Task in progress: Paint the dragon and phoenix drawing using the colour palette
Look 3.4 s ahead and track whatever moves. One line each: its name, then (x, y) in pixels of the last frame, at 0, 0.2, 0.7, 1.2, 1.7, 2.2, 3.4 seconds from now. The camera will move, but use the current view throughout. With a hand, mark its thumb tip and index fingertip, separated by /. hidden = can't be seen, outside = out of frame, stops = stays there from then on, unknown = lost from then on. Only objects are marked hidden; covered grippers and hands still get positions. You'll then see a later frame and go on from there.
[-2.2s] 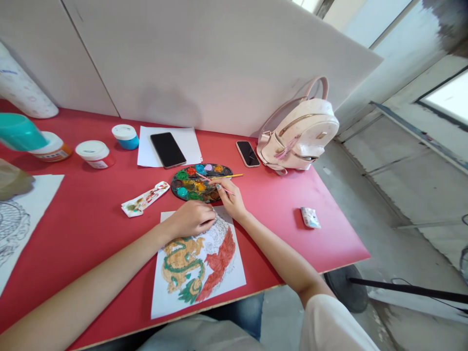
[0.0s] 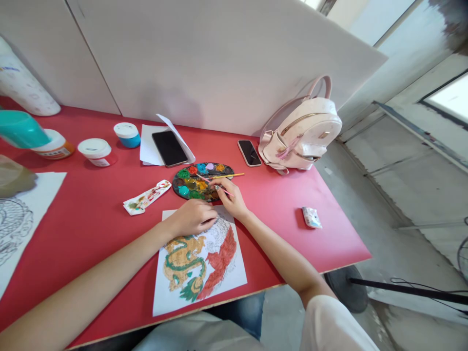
pink paintbrush: (216, 185) (215, 185) (215, 185) (217, 183) (242, 189) (272, 281) (260, 306)
right hand: (217, 186)/(208, 186) (217, 187)/(209, 185) (216, 186)/(209, 189) (219, 184)/(211, 185) (240, 187)/(232, 188) (272, 273)/(259, 278) (250, 294)/(240, 307)

